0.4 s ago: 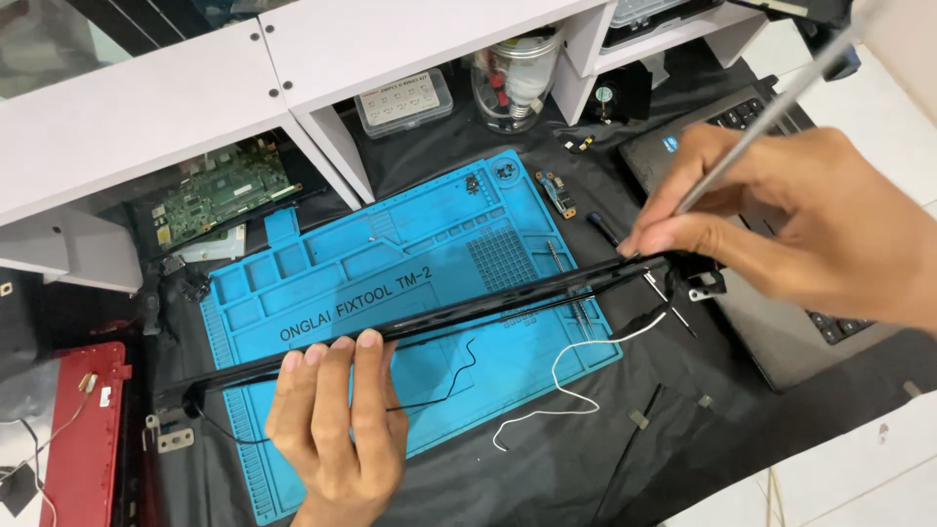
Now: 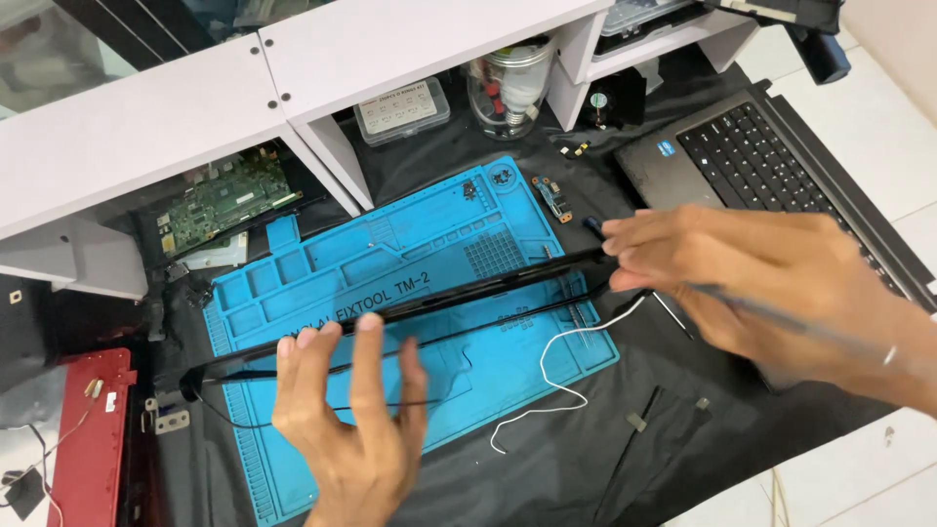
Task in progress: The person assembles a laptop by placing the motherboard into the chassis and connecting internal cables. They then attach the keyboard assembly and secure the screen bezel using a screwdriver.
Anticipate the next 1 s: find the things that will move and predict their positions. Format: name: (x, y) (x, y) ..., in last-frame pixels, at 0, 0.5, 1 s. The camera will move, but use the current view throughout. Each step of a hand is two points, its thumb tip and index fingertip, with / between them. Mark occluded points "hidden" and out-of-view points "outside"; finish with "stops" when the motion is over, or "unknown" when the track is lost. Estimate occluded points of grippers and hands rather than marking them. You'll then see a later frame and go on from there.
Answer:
black laptop screen assembly: (410, 309) (404, 326) (420, 328)
thin metal pry tool: (791, 322) (782, 170) (869, 234)
left hand: (405, 345)/(363, 325) (546, 319)/(572, 265) (566, 309)/(581, 288)
right hand: (637, 289)/(634, 257) (646, 252)/(645, 241) (757, 248)/(756, 240)

